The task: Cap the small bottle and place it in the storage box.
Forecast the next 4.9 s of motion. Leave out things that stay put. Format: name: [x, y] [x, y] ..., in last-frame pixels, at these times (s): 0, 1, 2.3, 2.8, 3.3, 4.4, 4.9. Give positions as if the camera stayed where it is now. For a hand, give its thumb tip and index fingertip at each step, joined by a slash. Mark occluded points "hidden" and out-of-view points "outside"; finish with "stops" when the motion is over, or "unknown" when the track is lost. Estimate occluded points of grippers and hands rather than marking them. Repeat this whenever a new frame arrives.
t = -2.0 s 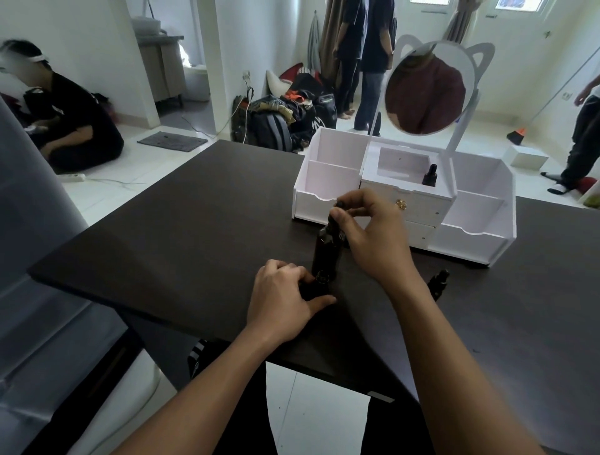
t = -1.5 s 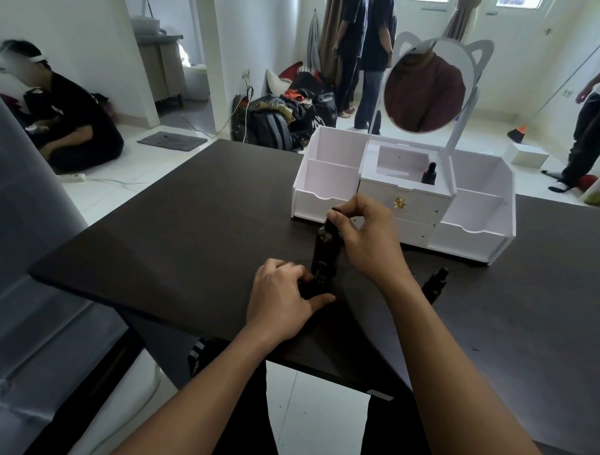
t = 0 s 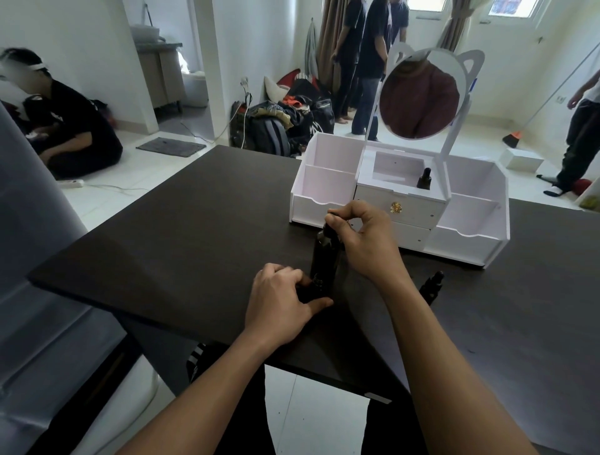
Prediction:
large black-capped glass dropper: [331, 226] [358, 187] [330, 247] stops
right hand: [325, 214]/[326, 217] [363, 175]/[363, 165] [327, 240]/[328, 239] [325, 242]/[327, 236] [325, 241]/[328, 227] [323, 239]/[327, 235] [324, 237]/[329, 225]

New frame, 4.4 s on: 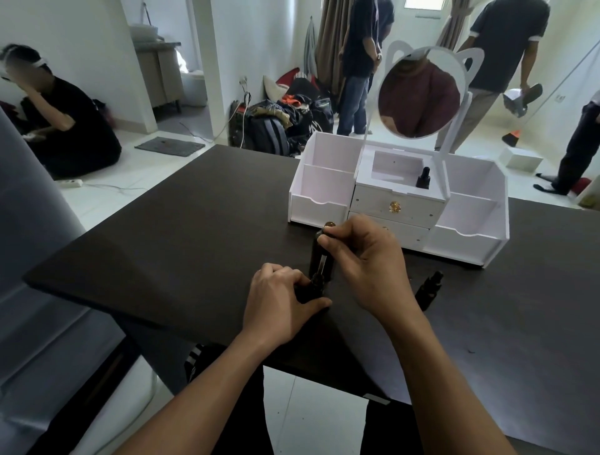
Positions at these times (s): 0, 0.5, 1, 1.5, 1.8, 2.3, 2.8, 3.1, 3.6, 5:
large black-capped glass dropper: [327, 245] [330, 243] [361, 178] [332, 220] stops
small black dropper cap: [348, 245] [348, 245] [348, 245] [348, 245] [348, 245] [352, 244] [359, 246] [361, 255] [330, 257] [321, 274]
right hand: [322, 239]/[325, 235] [323, 237]/[327, 225] [363, 164]/[374, 158] [328, 211]/[335, 196] [340, 203]/[344, 195] [347, 244]/[354, 242] [363, 245]/[368, 241] [364, 255]/[367, 246] [332, 258]/[327, 239] [321, 280]/[322, 259]

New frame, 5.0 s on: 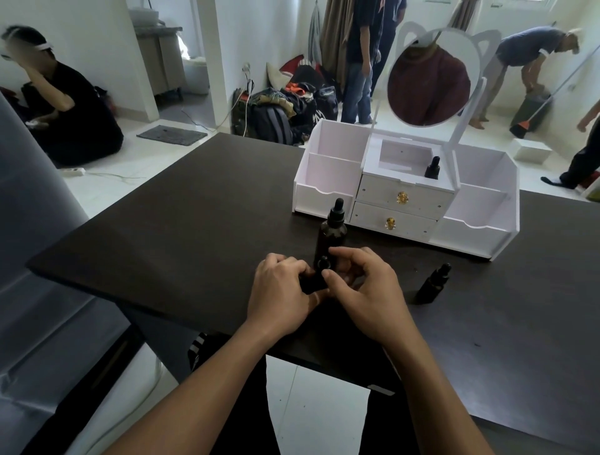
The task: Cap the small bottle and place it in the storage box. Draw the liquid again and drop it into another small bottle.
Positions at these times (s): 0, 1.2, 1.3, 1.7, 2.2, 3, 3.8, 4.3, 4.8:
small amber glass bottle: [312, 281] [310, 282] [310, 282] [309, 282] [309, 284] [310, 283] [418, 181] [420, 158] [417, 172]
small black dropper cap: [324, 265] [324, 264] [324, 263] [324, 265] [323, 264] [324, 264] [446, 161] [434, 135] hidden
left hand: [330, 290]/[313, 278] [326, 289]/[315, 278] [325, 291]/[313, 278] [324, 289]/[312, 279] [323, 290]/[313, 278] [325, 287]/[309, 281] [341, 290]/[316, 263] stops
right hand: [325, 271]/[326, 249] [317, 272]/[327, 267] [318, 270]/[328, 263] [312, 269]/[320, 253] [307, 267]/[320, 263] [313, 268]/[319, 263] [427, 159]/[431, 159] [426, 140]/[430, 133] [412, 164]/[420, 164]

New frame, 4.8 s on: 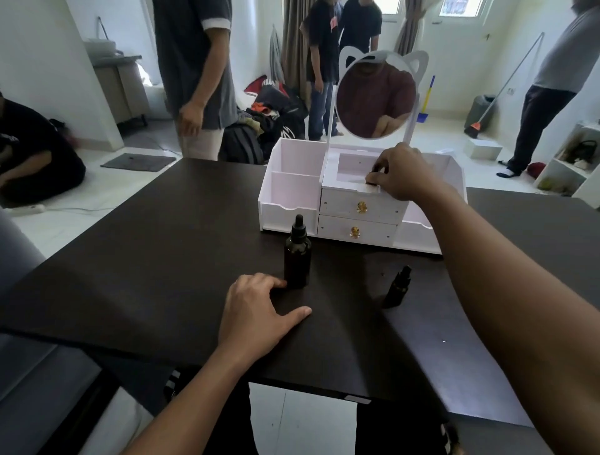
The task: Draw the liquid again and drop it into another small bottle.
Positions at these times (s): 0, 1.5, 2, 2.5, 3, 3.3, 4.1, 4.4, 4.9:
small amber glass bottle: [397, 292] [323, 285] [284, 300] [282, 299] [280, 300] [280, 299] [281, 298] [281, 298] [286, 297]
small black dropper cap: [404, 274] [336, 266] [299, 279] [298, 277] [296, 279] [296, 278] [296, 275] [298, 274] [330, 250]
left hand: [310, 306]/[287, 282] [311, 308]/[289, 283] [300, 302]/[288, 290] [299, 302]/[288, 291] [295, 299]/[285, 291] [297, 299]/[287, 287] [294, 298]/[287, 287] [296, 298]/[287, 285] [307, 300]/[288, 286]
right hand: [367, 175]/[375, 174] [309, 275]/[322, 253] [276, 289]/[291, 269] [281, 285]/[294, 274] [279, 285]/[289, 261] [285, 286]/[299, 264] [289, 285]/[297, 257] [285, 284]/[298, 261] [322, 250]/[322, 239]

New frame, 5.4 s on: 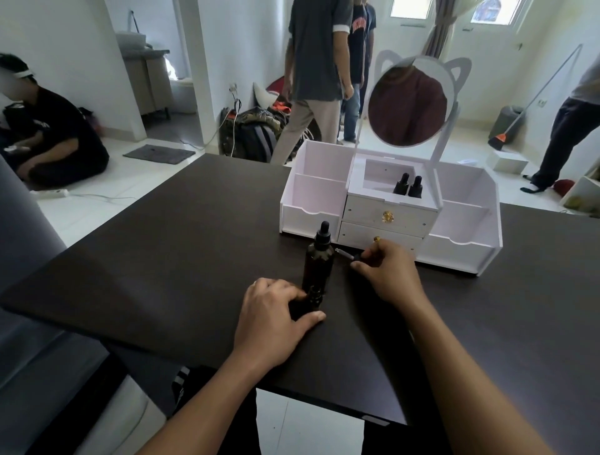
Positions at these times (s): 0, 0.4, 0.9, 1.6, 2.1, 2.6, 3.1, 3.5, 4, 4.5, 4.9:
large black-capped glass dropper: [322, 235] [322, 235] [322, 235] [322, 235] [323, 237] [322, 238] [322, 238] [323, 238] [328, 217] [358, 220] [343, 251]
small black dropper cap: [362, 259] [357, 258] [350, 255] hidden hidden hidden hidden hidden hidden hidden hidden
right hand: [352, 262]/[363, 258] [349, 260]/[356, 249] [345, 218]/[348, 221] [319, 225]/[320, 225] [318, 224]/[325, 236] [316, 225]/[321, 239] [317, 225]/[322, 238] [318, 226]/[321, 238] [322, 199]/[321, 205] [361, 200]/[356, 203] [344, 235]/[340, 234]

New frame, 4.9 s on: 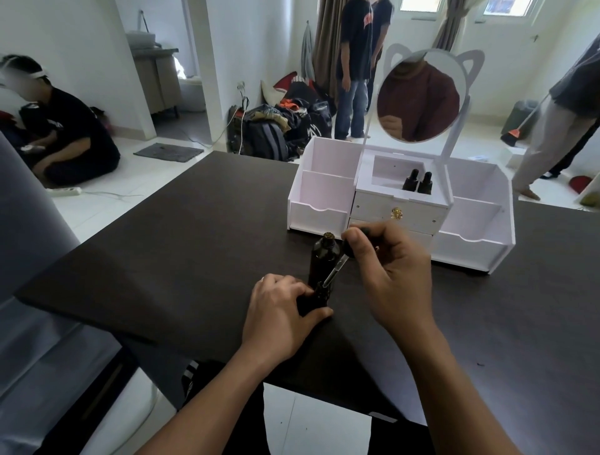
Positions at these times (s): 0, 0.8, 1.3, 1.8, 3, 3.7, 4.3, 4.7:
large black-capped glass dropper: [351, 247] [333, 261] [330, 269] [333, 268] [347, 205] [328, 237] stops
right hand: [352, 231]/[348, 230] [325, 251]/[328, 254] [323, 254]/[329, 265] [327, 255]/[330, 260] [343, 185]/[347, 191] [322, 217]/[327, 233] stops

